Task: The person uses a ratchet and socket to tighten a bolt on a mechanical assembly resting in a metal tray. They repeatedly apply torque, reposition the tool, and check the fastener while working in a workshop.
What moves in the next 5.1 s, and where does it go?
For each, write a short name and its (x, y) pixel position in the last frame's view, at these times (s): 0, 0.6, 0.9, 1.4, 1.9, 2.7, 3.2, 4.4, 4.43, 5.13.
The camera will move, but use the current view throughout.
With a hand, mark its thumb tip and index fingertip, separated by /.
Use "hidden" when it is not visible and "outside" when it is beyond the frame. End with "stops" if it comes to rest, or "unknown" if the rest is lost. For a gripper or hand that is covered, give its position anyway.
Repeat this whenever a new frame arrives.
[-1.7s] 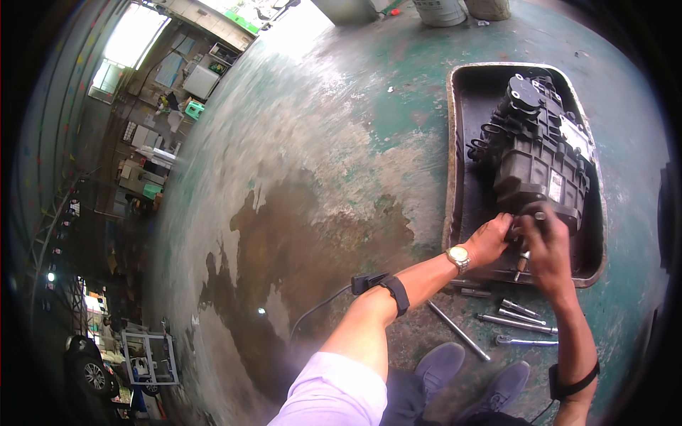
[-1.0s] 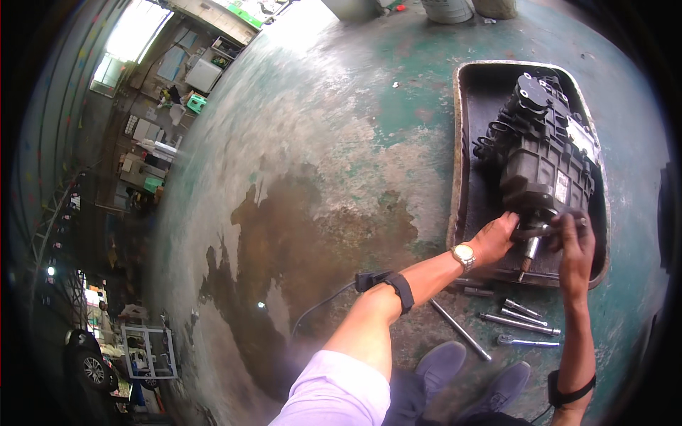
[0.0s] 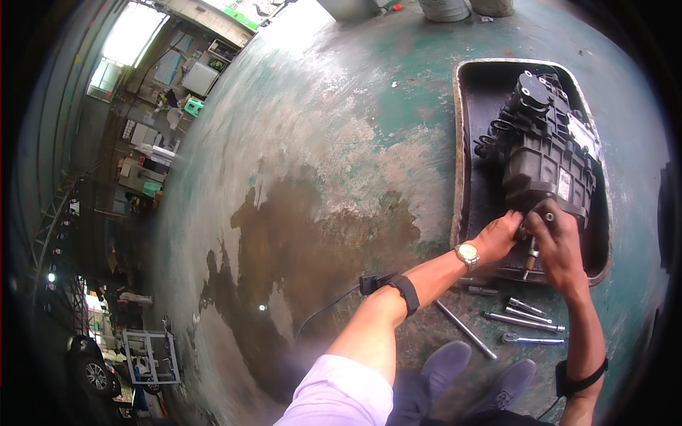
long steel ratchet wrench with socket: (535, 225) (553, 234) (558, 237) (544, 232) (525, 250) (574, 256) (570, 253) (575, 240) (575, 240) (571, 251)
left hand: (514, 242)/(521, 219) (510, 242)/(518, 220) (507, 237)/(514, 223) (503, 240)/(517, 222) (494, 254)/(506, 239) (518, 241)/(534, 228) stops
right hand: (540, 215)/(541, 222) (584, 215)/(576, 230) (590, 226)/(578, 238) (569, 220)/(559, 228) (554, 246)/(544, 249) (616, 257)/(600, 274) (610, 253)/(596, 261) (621, 229)/(602, 243) (623, 229)/(604, 242) (620, 256)/(608, 261)

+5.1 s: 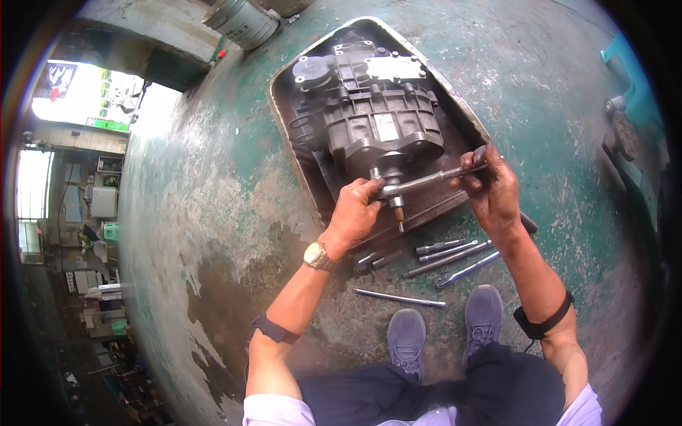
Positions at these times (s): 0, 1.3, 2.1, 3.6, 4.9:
long steel ratchet wrench with socket: (432, 178) (429, 178) (367, 168) (386, 178) (426, 179)
left hand: (377, 202)/(383, 182) (380, 198)/(382, 175) (389, 192)/(381, 165) (389, 197)/(384, 172) (388, 197)/(376, 166)
right hand: (492, 143)/(479, 159) (485, 149)/(478, 156) (371, 167)/(380, 157) (374, 171)/(376, 169) (480, 149)/(474, 150)

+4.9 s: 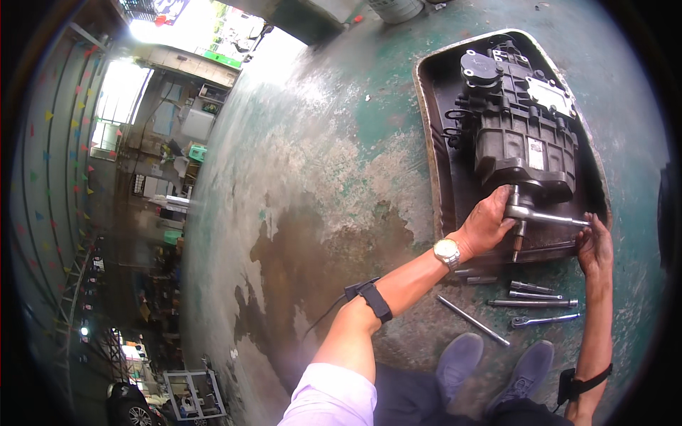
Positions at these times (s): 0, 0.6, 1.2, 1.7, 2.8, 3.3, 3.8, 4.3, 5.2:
long steel ratchet wrench with socket: (547, 218) (555, 202) (444, 175) (562, 209) (442, 184) (561, 203) (558, 202) (457, 180) (454, 178)
left hand: (511, 221)/(512, 187) (504, 218)/(505, 192) (507, 219)/(508, 191) (506, 217)/(505, 188) (509, 220)/(507, 194) (505, 216)/(501, 190) (502, 217)/(497, 191) (504, 219)/(502, 198) (513, 219)/(510, 195)
right hand: (597, 209)/(591, 207) (586, 195)/(579, 194) (485, 201)/(491, 191) (595, 195)/(590, 197) (489, 207)/(488, 197) (592, 187)/(586, 188) (588, 188)/(581, 192) (504, 205)/(502, 186) (498, 193)/(493, 186)

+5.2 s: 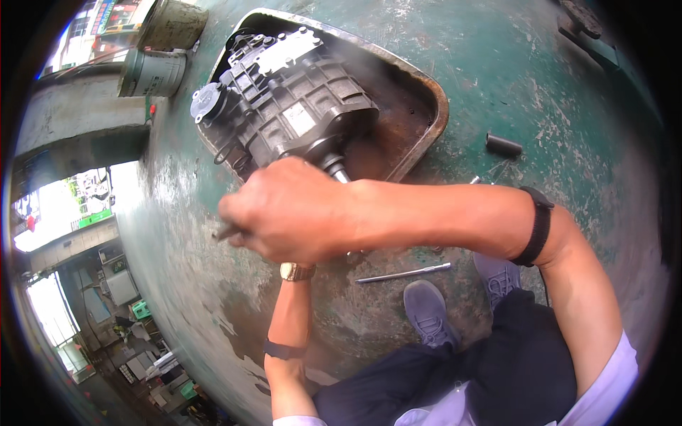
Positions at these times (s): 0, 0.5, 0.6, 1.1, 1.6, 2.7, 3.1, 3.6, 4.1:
long steel ratchet wrench with socket: (230, 229) (359, 131) (309, 149) (366, 145) (231, 235) (368, 146) (231, 231) (367, 143) (221, 231)
right hand: (249, 220)/(251, 211) (365, 86)/(365, 90) (293, 151)/(293, 143) (392, 88)/(389, 97) (251, 227)/(255, 214) (398, 98)/(394, 103) (247, 229)/(244, 210) (389, 98)/(384, 105) (240, 238)/(245, 220)

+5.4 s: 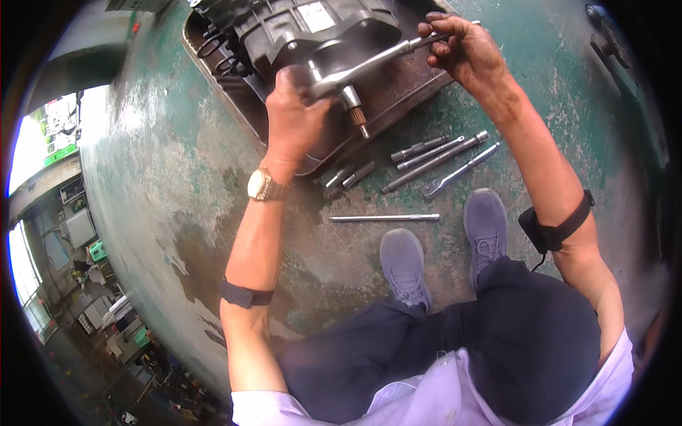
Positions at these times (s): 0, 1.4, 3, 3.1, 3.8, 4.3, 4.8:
long steel ratchet wrench with socket: (386, 56) (459, 40) (386, 81) (386, 80) (384, 83) (332, 66) (387, 79)
left hand: (329, 97)/(307, 76) (316, 98)/(319, 100) (357, 89)/(360, 88) (358, 89)/(360, 87) (358, 90)/(361, 86) (341, 65)/(364, 67) (352, 88)/(356, 84)
right hand: (435, 22)/(425, 18) outside/(479, 22) (399, 34)/(400, 61) (398, 34)/(400, 61) (394, 40)/(395, 63) (314, 51)/(328, 56) (399, 45)/(391, 58)

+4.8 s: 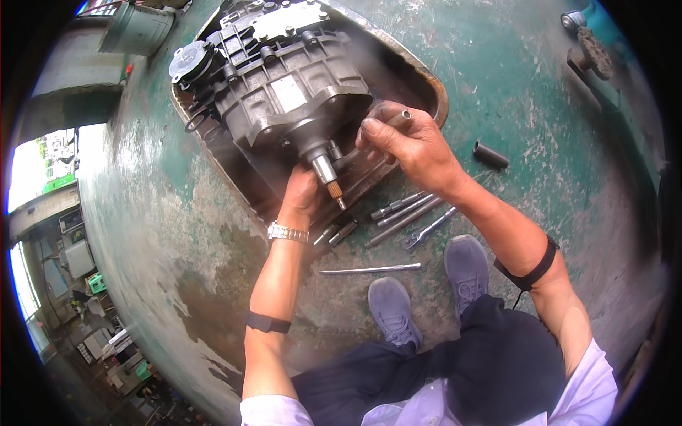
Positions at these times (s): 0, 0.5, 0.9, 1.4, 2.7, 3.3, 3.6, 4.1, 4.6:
long steel ratchet wrench with socket: (360, 149) (328, 191) (345, 148) (378, 129) (389, 129) (389, 125) (369, 128) (392, 129) (332, 134)
left hand: (330, 154)/(335, 148) (328, 162)/(330, 162) (332, 151)/(336, 140) (329, 157)/(326, 149) (308, 165)/(321, 156) (298, 161)/(313, 150) (299, 159)/(314, 148) (289, 159)/(305, 149) (295, 154)/(299, 140)
right hand: (363, 129)/(359, 137) (315, 212)/(321, 200) (333, 148)/(335, 143) (400, 95)/(393, 107) (428, 87)/(422, 90) (417, 89)/(412, 83) (390, 96)/(385, 88) (436, 87)/(427, 83) (333, 118)/(327, 110)

